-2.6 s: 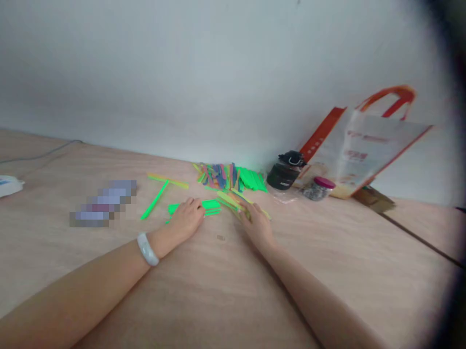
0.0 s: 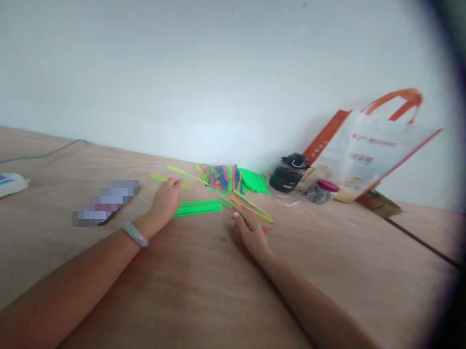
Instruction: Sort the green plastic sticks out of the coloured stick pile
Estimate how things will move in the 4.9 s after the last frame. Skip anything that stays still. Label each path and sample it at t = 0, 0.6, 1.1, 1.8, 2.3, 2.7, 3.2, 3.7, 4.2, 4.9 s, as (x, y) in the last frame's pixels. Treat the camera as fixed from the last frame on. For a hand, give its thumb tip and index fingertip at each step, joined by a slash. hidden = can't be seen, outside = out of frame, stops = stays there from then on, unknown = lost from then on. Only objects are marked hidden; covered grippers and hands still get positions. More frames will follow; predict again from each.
green plastic stick: (169, 195) (158, 197) (154, 202) (154, 202) (154, 202) (154, 202) (154, 202) (154, 202) hidden hidden
yellow propeller blade: (187, 174) (170, 180) (172, 181) (172, 181) (172, 181) (172, 181) (172, 181) (172, 181) hidden hidden
green plastic stick: hidden hidden (197, 217) (196, 221) (204, 221) (200, 222) (200, 221) (197, 218) (153, 200) (150, 202)
green propeller blade: (234, 207) (234, 207) (234, 207) (241, 216) (231, 211) (229, 212) (226, 213) (222, 207) (168, 179) hidden
left hand: (177, 191)/(184, 182) (170, 191)/(170, 184) (206, 219)/(207, 217) (212, 218)/(214, 216) (216, 222)/(224, 215) (214, 221)/(220, 216) (213, 221)/(221, 215) (208, 216)/(216, 210) (166, 191)/(170, 189) (208, 219)/(205, 217)
right hand: (235, 214)/(229, 208) (244, 216)/(242, 211) (245, 215)/(243, 212) (253, 209)/(249, 207) (232, 215)/(227, 217) unknown

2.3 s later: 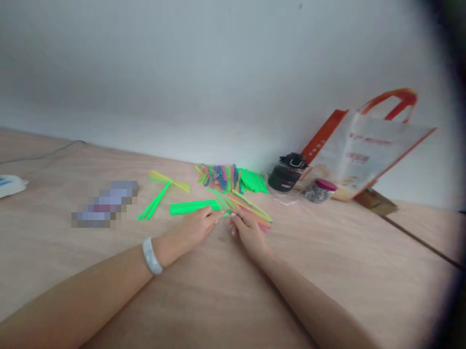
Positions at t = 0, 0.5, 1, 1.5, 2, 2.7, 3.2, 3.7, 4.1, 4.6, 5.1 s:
green plastic stick: (202, 220) (198, 222) (198, 221) (196, 217) (151, 200) stops
green propeller blade: (229, 210) (227, 211) (225, 212) (221, 206) (167, 179) hidden hidden hidden hidden hidden hidden
left hand: (215, 222)/(223, 214) (212, 220)/(219, 215) (212, 221)/(220, 215) (207, 215)/(215, 210) (165, 191)/(169, 189) (206, 218)/(204, 216) (212, 222)/(208, 222) (215, 221)/(216, 215) (214, 221)/(210, 220) (214, 217)/(216, 214) (214, 218)/(224, 213)

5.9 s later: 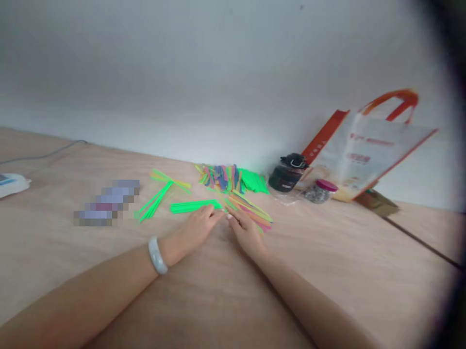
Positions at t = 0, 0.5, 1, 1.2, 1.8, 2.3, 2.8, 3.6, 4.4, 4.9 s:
green plastic stick: (200, 219) (149, 199) (147, 202) stops
yellow-green propeller blade: (226, 211) (171, 180) hidden hidden hidden hidden hidden hidden hidden hidden
bunch of green plastic sticks: (195, 206) (195, 206) (195, 206) (201, 209) (210, 221) (204, 221) stops
green plastic stick: hidden hidden hidden hidden hidden (209, 217) (197, 223) (190, 228) (159, 200) hidden
green propeller blade: hidden hidden hidden hidden (235, 208) (240, 213) (229, 214) (223, 215) (172, 180) (174, 181)
left hand: (214, 219)/(222, 215) (168, 191)/(172, 185) (200, 210)/(201, 203) (199, 214)/(201, 212) (209, 226)/(208, 223) (206, 218)/(213, 215) (214, 221)/(221, 218) (211, 223)/(218, 221) (170, 190)/(173, 188) (189, 199)/(191, 194)
right hand: (228, 216)/(222, 205) (230, 215)/(226, 207) (238, 216)/(232, 212) (241, 216)/(238, 211) (246, 216)/(244, 215) (240, 212)/(234, 208) (229, 216)/(224, 220) (227, 222)/(216, 219) (234, 215)/(229, 209) (249, 212)/(246, 210)

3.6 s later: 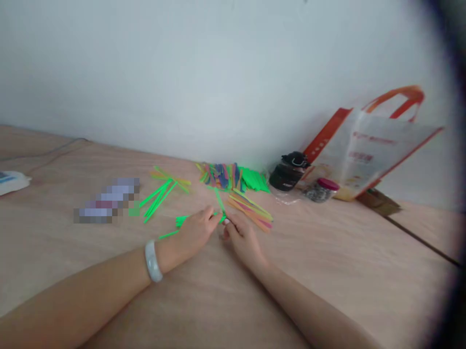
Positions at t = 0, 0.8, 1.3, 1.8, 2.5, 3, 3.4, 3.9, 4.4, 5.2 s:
green plastic stick: (191, 227) (159, 198) hidden hidden hidden hidden hidden hidden hidden hidden
green propeller blade: (224, 213) (172, 179) (174, 179) hidden hidden hidden hidden hidden hidden hidden
green plastic stick: hidden hidden hidden (207, 227) (211, 231) (205, 222) (203, 222) (202, 224) (181, 207) (161, 200)
orange propeller blade: hidden hidden (241, 207) (241, 207) (242, 210) (236, 212) (232, 214) (229, 216) (201, 188) (174, 178)
left hand: (211, 221)/(218, 220) (170, 188)/(173, 187) (190, 197)/(191, 193) (212, 229)/(212, 229) (224, 236)/(222, 231) (218, 223)/(227, 218) (218, 223)/(227, 219) (217, 224)/(221, 222) (197, 202)/(204, 196) (174, 187)/(176, 181)
right hand: (227, 220)/(217, 217) (235, 213)/(229, 207) (250, 210)/(247, 209) (249, 215)/(249, 215) (245, 215)/(244, 215) (238, 213)/(231, 217) (234, 216)/(225, 214) (232, 221)/(223, 216) (235, 212)/(231, 203) (247, 209)/(242, 206)

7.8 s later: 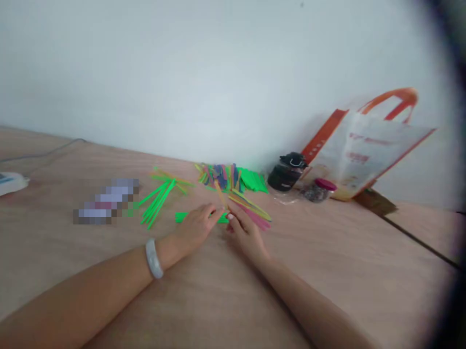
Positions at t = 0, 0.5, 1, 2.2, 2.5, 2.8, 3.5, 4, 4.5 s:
green plastic stick: (200, 221) (155, 194) (160, 198) hidden hidden hidden hidden hidden hidden
orange propeller blade: (225, 207) (171, 172) (171, 171) hidden hidden hidden hidden hidden hidden
green plastic stick: hidden hidden hidden (204, 227) (205, 230) (202, 224) (201, 225) (200, 227) (173, 194)
pink propeller blade: hidden hidden (242, 209) (241, 210) (241, 212) (241, 214) (228, 215) (227, 215) (190, 174)
left hand: (212, 219)/(222, 212) (168, 183)/(172, 179) (178, 186)/(178, 181) (216, 231)/(213, 224) (219, 228)/(218, 228) (217, 221)/(224, 219) (213, 221)/(223, 218) (214, 224)/(223, 221) (186, 185)/(193, 175)
right hand: (230, 216)/(225, 206) (230, 217)/(224, 211) (251, 208)/(247, 205) (245, 216)/(245, 216) (245, 217)/(244, 217) (241, 212)/(238, 212) (229, 218)/(221, 215) (231, 222)/(222, 215) (234, 214)/(229, 205)

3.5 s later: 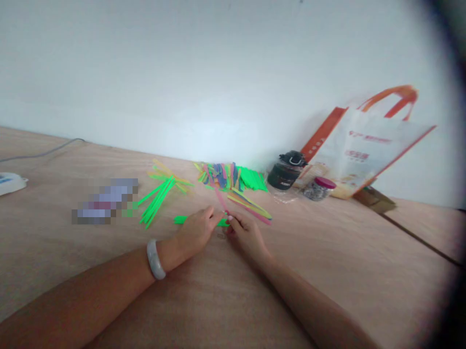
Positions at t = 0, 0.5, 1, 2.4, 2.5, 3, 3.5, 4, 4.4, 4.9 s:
green plastic stick: (201, 224) (200, 226) (172, 193) hidden hidden hidden hidden hidden hidden hidden
pink propeller blade: (228, 214) (227, 214) (189, 173) hidden hidden hidden hidden hidden hidden hidden
green plastic stick: hidden hidden hidden (199, 228) (200, 227) (205, 222) (202, 222) (201, 223) (201, 224) (185, 196)
pink propeller blade: (250, 210) (250, 210) (250, 210) (246, 210) (246, 210) (242, 212) (228, 214) (227, 213) (226, 214) (205, 177)
left hand: (213, 220)/(223, 216) (214, 223)/(223, 220) (186, 184)/(192, 174) (216, 232)/(214, 229) (217, 231)/(214, 228) (218, 222)/(224, 218) (215, 220)/(225, 217) (216, 221)/(223, 219) (216, 221)/(222, 218) (198, 200)/(211, 191)
right hand: (229, 217)/(221, 214) (231, 221)/(222, 214) (234, 213)/(229, 204) (251, 212)/(250, 213) (250, 213)/(249, 214) (241, 211)/(238, 209) (230, 215)/(223, 213) (230, 220)/(221, 214) (229, 222)/(220, 216) (233, 212)/(229, 203)

